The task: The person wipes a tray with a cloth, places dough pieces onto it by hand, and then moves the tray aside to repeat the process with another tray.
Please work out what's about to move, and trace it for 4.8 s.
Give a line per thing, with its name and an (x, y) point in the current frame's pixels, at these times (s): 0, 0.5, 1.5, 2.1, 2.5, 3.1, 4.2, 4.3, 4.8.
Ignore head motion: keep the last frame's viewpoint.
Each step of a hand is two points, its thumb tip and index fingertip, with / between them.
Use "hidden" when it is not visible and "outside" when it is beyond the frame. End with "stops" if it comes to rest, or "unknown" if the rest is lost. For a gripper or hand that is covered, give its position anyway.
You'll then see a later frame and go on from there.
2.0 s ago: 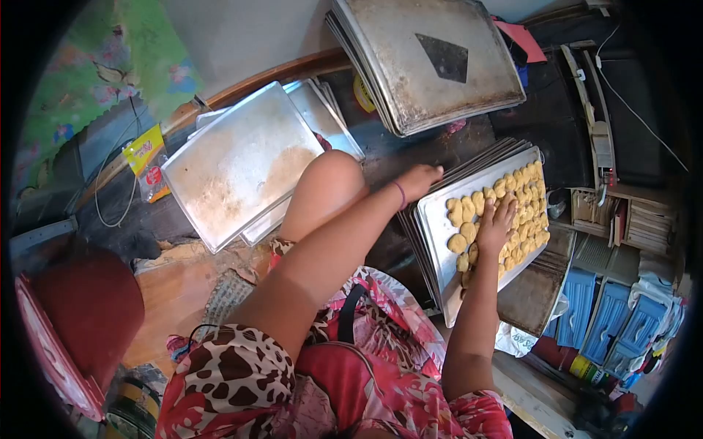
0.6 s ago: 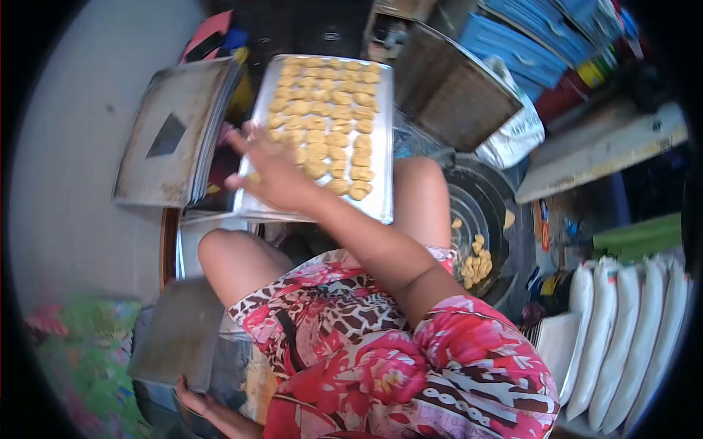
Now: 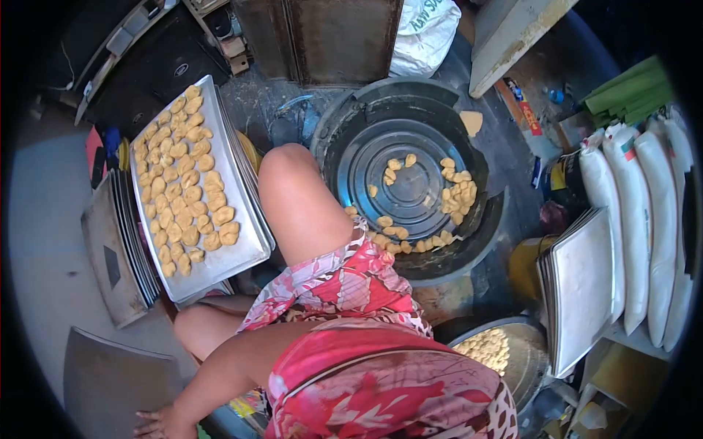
silver baking tray: (119, 384) (90, 318) (108, 214) (196, 192) (190, 199) (186, 183) stops
red patterned cloth: (191, 336) (191, 336) (191, 336) (191, 336) (191, 336) (219, 310) (185, 280) (154, 236) (191, 218)
left hand: (131, 380)/(120, 373) outside/(129, 421) (144, 311)/(141, 296) (166, 287)/(171, 284) (160, 295)/(156, 294) (222, 318)/(222, 328) (166, 289)/(161, 277) stops
right hand: outside (145, 210)/(160, 185) (119, 179)/(112, 164) (228, 133)/(224, 119) (215, 134)/(212, 108) (166, 217)/(148, 192) (187, 287)/(162, 280) (165, 239)/(143, 231) (195, 244)/(172, 215)

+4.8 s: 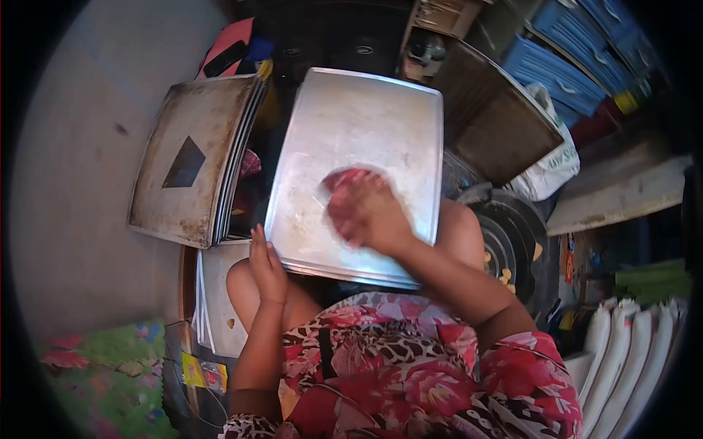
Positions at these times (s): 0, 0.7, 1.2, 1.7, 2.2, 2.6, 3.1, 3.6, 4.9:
red patterned cloth: (351, 200) (240, 288) hidden hidden hidden hidden hidden hidden hidden
handful of dough pieces: (507, 299) (507, 299) (507, 299) (498, 296) (476, 307) (495, 286) (431, 151) (396, 183) (396, 183)
left hand: (269, 242)/(259, 223) (232, 294)/(217, 266) (537, 255)/(547, 238) (503, 255)/(502, 245) (499, 264)/(497, 254) (518, 251)/(515, 238) (433, 151)/(403, 121) (511, 198)/(513, 173) (508, 257)/(506, 244)
right hand: (351, 228)/(349, 186) (479, 286)/(496, 251) (504, 295)/(518, 279) (493, 307)/(501, 288) (475, 315)/(478, 303) (490, 289)/(498, 280) (437, 194)/(445, 160) (486, 298)/(493, 291) (448, 282)/(449, 274)

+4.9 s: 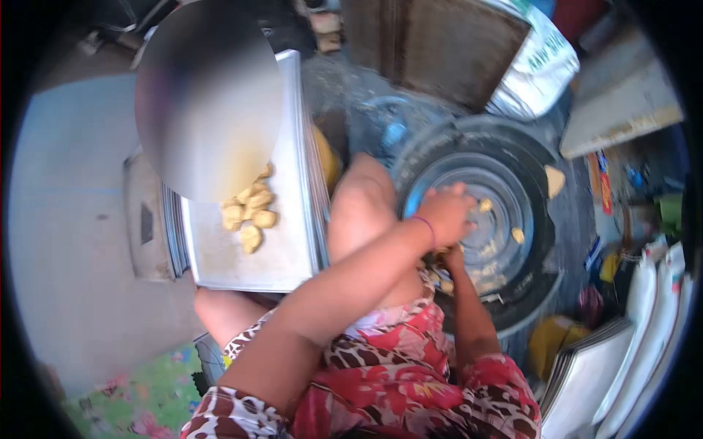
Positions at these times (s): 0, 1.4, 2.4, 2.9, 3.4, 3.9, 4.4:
handful of dough pieces: (444, 271) (444, 271) (444, 272) (444, 195) (238, 176) stops
left hand: (471, 225)/(469, 203) (261, 199)/(240, 176) (266, 195)/(246, 174) (227, 216)/(214, 186) (215, 172)/(218, 158) (299, 196)/(280, 161) (466, 281)/(479, 260)
right hand: (437, 248)/(438, 236) (430, 209)/(443, 199) (439, 280)/(445, 264) (440, 212)/(451, 182) (255, 216)/(232, 181) (414, 247)/(416, 234) (429, 246)/(428, 245)

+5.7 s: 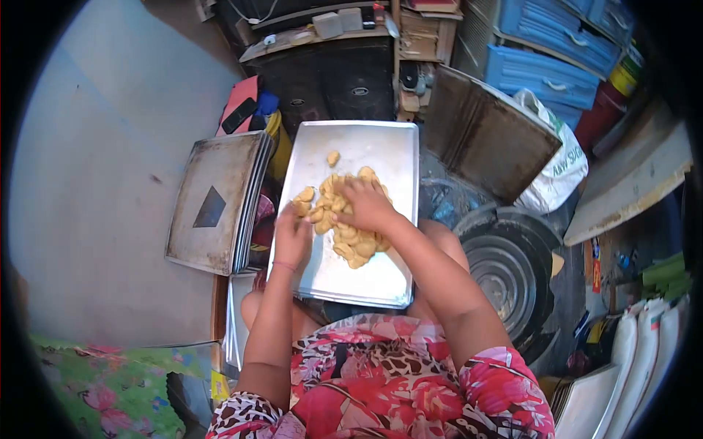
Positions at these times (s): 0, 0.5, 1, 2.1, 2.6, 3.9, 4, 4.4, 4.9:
left hand: (307, 218)/(300, 204) (311, 173)/(312, 171) (312, 137)/(313, 129) (336, 131)/(342, 125) (356, 133)/(359, 124) (325, 146)/(326, 137) (327, 145)/(328, 136) (342, 147)/(346, 138) (342, 135)/(342, 125)
right hand: (339, 206)/(339, 181) (330, 200)/(323, 186) (340, 146)/(337, 135) (360, 127)/(365, 118) (374, 138)/(373, 129) (357, 163)/(356, 154) (351, 149)/(352, 141) (356, 162)/(354, 151) (367, 146)/(365, 140)

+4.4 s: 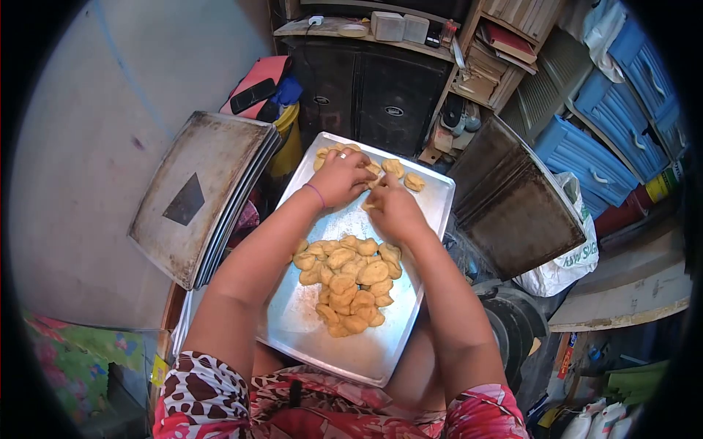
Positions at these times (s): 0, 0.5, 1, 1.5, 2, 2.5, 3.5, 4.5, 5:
left hand: (361, 182)/(370, 172) (365, 166)/(370, 154) (350, 156)/(356, 142) (330, 152)/(340, 135) (342, 176)/(350, 165) (361, 185)/(372, 173) (321, 184)/(322, 167) (309, 182)/(314, 177) (329, 192)/(338, 179)
right hand: (374, 207)/(375, 194) (393, 192)/(392, 183) (397, 193)/(400, 183) (403, 202)/(407, 188) (425, 185)/(432, 182) (389, 194)/(397, 180) (415, 201)/(423, 192) (337, 200)/(333, 193) (367, 205)/(372, 197)

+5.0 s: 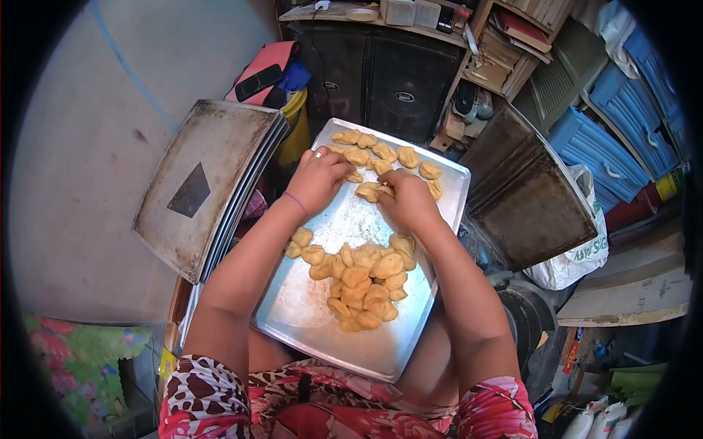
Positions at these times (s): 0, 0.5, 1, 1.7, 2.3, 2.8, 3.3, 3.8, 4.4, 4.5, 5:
yellow dough piece: hidden hidden hidden (441, 212) (429, 211) stops
left hand: (341, 181)/(350, 167) (366, 185)/(376, 178) (393, 201)/(397, 194) (410, 238)/(410, 199) (365, 238)/(368, 224) (322, 186)/(319, 177) (323, 182)/(324, 165) (331, 209)/(334, 204) (349, 195)/(355, 184) (357, 201)/(365, 191) (372, 233)/(376, 220)
right hand: (381, 195)/(386, 186) (396, 208)/(400, 191) (409, 228)/(412, 220) (448, 199)/(445, 202) (423, 216)/(424, 205) (340, 255)/(344, 235) (343, 230)/(346, 219) (350, 240)/(355, 223) (377, 210)/(373, 200) (381, 224)/(378, 213) (401, 233)/(400, 228)

